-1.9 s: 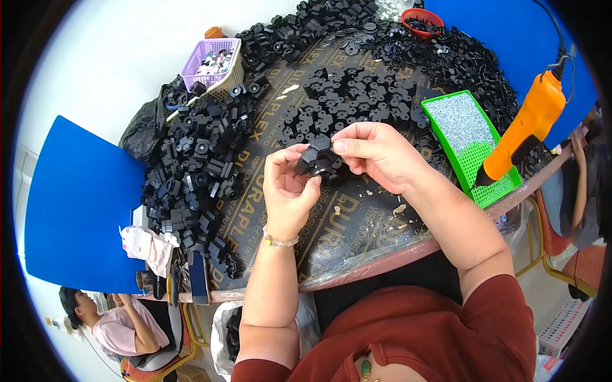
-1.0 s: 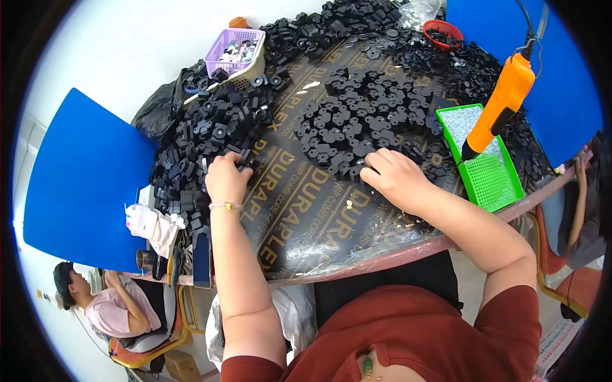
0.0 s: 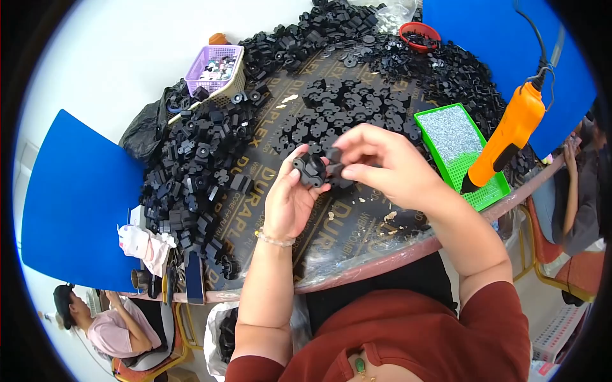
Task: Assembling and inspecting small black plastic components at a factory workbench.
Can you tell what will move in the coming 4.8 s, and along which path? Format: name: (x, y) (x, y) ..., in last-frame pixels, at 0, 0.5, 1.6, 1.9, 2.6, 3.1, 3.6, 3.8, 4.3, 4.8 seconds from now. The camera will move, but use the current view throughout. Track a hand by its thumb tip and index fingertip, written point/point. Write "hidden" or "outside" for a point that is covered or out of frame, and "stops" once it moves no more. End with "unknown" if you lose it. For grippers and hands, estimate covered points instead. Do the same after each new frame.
black plastic housing: (311, 169) (312, 169) (277, 166) (280, 168) hidden hidden hidden hidden hidden hidden
black plastic housing: hidden hidden hidden hidden (290, 161) (275, 166) (307, 169) (303, 165) (308, 167) (310, 168)
small black plastic insert: (334, 162) (322, 170) hidden hidden hidden hidden hidden hidden hidden hidden
small black plastic insert: hidden hidden hidden hidden hidden hidden (347, 162) (310, 145) (318, 161) hidden
left hand: (296, 169)/(305, 145) (309, 174)/(303, 148) (275, 183)/(273, 150) (248, 197)/(247, 162) (263, 163)/(287, 155) (250, 166)/(279, 156) (283, 172)/(294, 157) (286, 175)/(284, 160) (315, 189)/(285, 168) (313, 191)/(287, 170)
right hand: (347, 173)/(339, 154) (329, 177)/(317, 159) (357, 148)/(353, 132) (395, 177)/(395, 164) (415, 171)/(408, 166) (416, 198)/(416, 185) (363, 171)/(349, 156) (322, 152)/(313, 139) (328, 158)/(322, 151) (328, 168)/(320, 149)

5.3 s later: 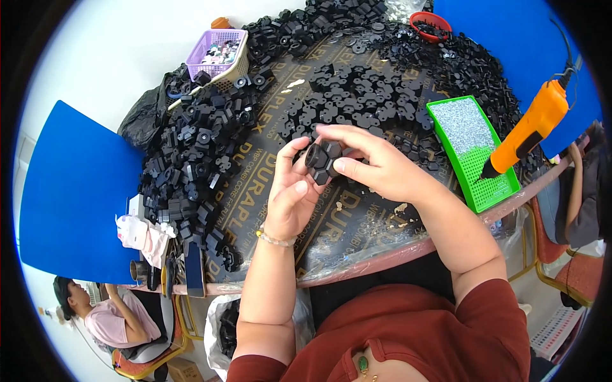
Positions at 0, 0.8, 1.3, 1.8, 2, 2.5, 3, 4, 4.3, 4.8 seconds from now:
black plastic housing: (323, 160) (274, 152) hidden hidden hidden hidden hidden hidden hidden hidden
black plastic housing: hidden hidden hidden (234, 117) (232, 120) (318, 142) (335, 147) hidden hidden hidden
black plastic housing: hidden hidden hidden hidden hidden (263, 134) (263, 134) (267, 134) (245, 117) (321, 146)
small black plastic insert: hidden hidden hidden (405, 169) (390, 136) (349, 139) (346, 148) hidden hidden hidden
left hand: (309, 181)/(304, 138) (259, 158)/(254, 140) (250, 116)/(253, 104) (240, 121)/(228, 103) (220, 111)/(237, 109) (300, 141)/(314, 120) (334, 160)/(326, 127) (262, 147)/(263, 123) (247, 121)/(241, 112) (303, 148)/(313, 127)
right hand: (337, 166)/(319, 134) (399, 172)/(399, 162) (398, 186)/(401, 179) (402, 176)/(405, 166) (401, 135)/(392, 130) (356, 139)/(351, 123) (354, 139)/(346, 130) (392, 167)/(380, 155) (423, 155)/(423, 144) (412, 163)/(413, 158)

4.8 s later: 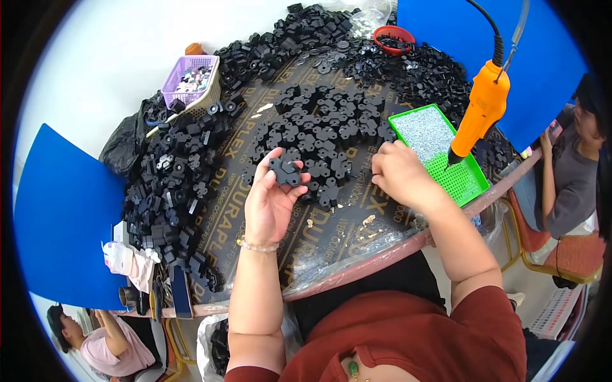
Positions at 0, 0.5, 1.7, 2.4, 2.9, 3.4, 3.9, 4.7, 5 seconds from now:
black plastic housing: (286, 169) (307, 175) (249, 149) hidden hidden hidden hidden hidden hidden
black plastic housing: hidden hidden hidden hidden hidden hidden hidden (231, 205) (284, 149)
small black plastic insert: hidden hidden hidden hidden hidden hidden hidden (335, 170) (319, 136)
left hand: (271, 171)/(280, 151) (297, 179)/(297, 156) (263, 156)/(247, 135) (219, 152)/(225, 131) (237, 112)/(231, 92) (236, 121)/(237, 110) (237, 130)/(242, 120) (245, 221)/(232, 202) (283, 165)/(267, 147)
right hand: (378, 176)/(379, 171) (341, 171)/(341, 165) (339, 170)/(342, 151) (377, 196)/(375, 181) (364, 185)/(366, 182) (363, 189)/(364, 184) (360, 188)/(361, 185) (344, 172)/(340, 167) (329, 131)/(316, 131)

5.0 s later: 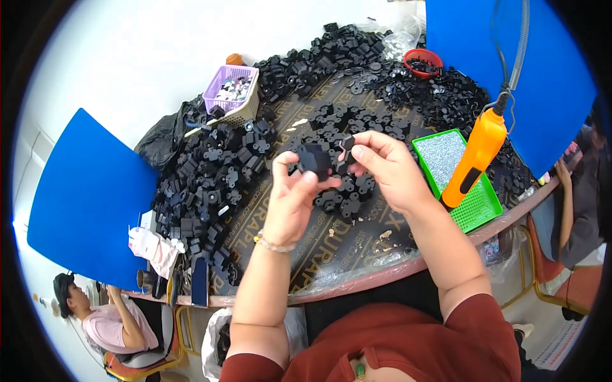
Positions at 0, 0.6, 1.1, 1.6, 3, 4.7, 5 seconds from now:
black plastic housing: (314, 161) (323, 184) (322, 178) (324, 176) (359, 204) hidden hidden
black plastic housing: hidden (260, 243) (260, 243) (260, 243) (260, 243) (303, 185) (301, 186)
small black plastic insert: (345, 153) (348, 171) (384, 245) (380, 227) hidden hidden hidden
small black plastic insert: hidden hidden hidden hidden hidden (322, 184) (328, 196)
left hand: (312, 176)/(299, 159) (312, 180)/(317, 164) (305, 173)/(316, 160) (306, 173)/(316, 159) (346, 205)/(340, 176) (281, 176)/(303, 170) (281, 176)/(300, 173)
right hand: (354, 150)/(343, 148) (348, 173)/(346, 160) (351, 186)/(348, 181) (384, 235)/(379, 217) (375, 209)/(362, 176) (332, 183)/(327, 174) (345, 196)/(335, 191)

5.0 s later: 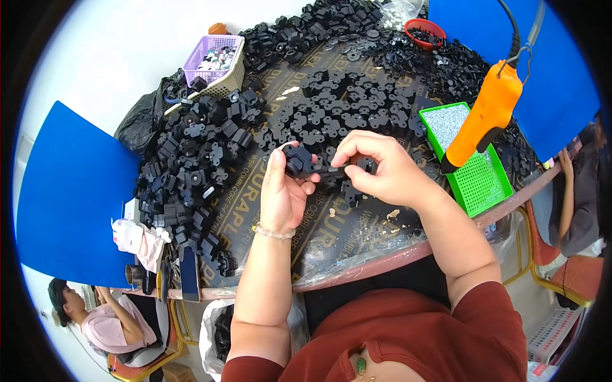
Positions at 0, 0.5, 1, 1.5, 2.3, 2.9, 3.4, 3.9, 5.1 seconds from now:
black plastic housing: (298, 160) (316, 170) (323, 173) (391, 146) hidden hidden hidden hidden hidden
black plastic housing: hidden hidden hidden hidden (249, 98) (301, 153) (310, 157) (322, 160) (326, 166)
small black plastic insert: hidden hidden hidden hidden hidden (343, 128) (351, 138) (339, 152) hidden
left hand: (273, 151)/(295, 146) (297, 154)/(312, 150) (308, 161)/(319, 153) (254, 135)/(259, 124) (253, 103)/(244, 96) (285, 151)/(295, 125) (290, 158)/(301, 131) (316, 172)/(307, 139) (329, 180)/(318, 143)
right hand: (351, 172)/(340, 166) (350, 193)/(335, 192) (342, 182)/(333, 164) (402, 164)/(395, 137) (418, 176)/(415, 169) (362, 142)/(352, 126) (356, 149)/(350, 130) (355, 153)/(344, 144) (345, 170)/(340, 150)

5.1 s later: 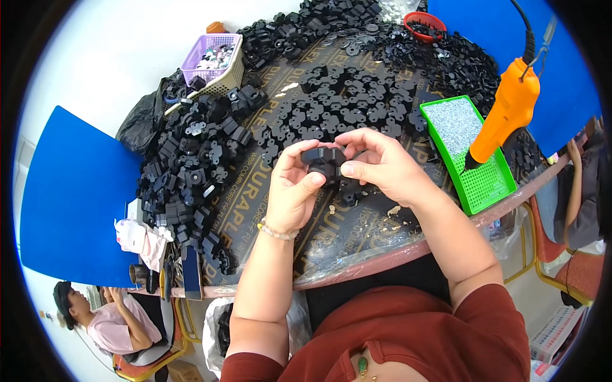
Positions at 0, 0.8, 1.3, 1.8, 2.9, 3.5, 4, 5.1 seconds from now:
black plastic housing: hidden hidden (245, 83) (302, 153) (317, 160) (328, 162) (320, 151) hidden
left hand: (326, 177)/(315, 139) (262, 100)/(267, 96) (243, 84)/(236, 75) (281, 155)/(291, 127) (302, 166)/(309, 139) (314, 167)/(314, 141) (310, 153)/(302, 127) (246, 122)/(250, 100)
right hand: (343, 167)/(338, 146) (371, 150)/(367, 124) (427, 112)/(430, 106) (430, 156)/(429, 149) (358, 134)/(355, 127) (350, 166)/(342, 148) (352, 165)/(357, 140) (384, 144)/(386, 125)

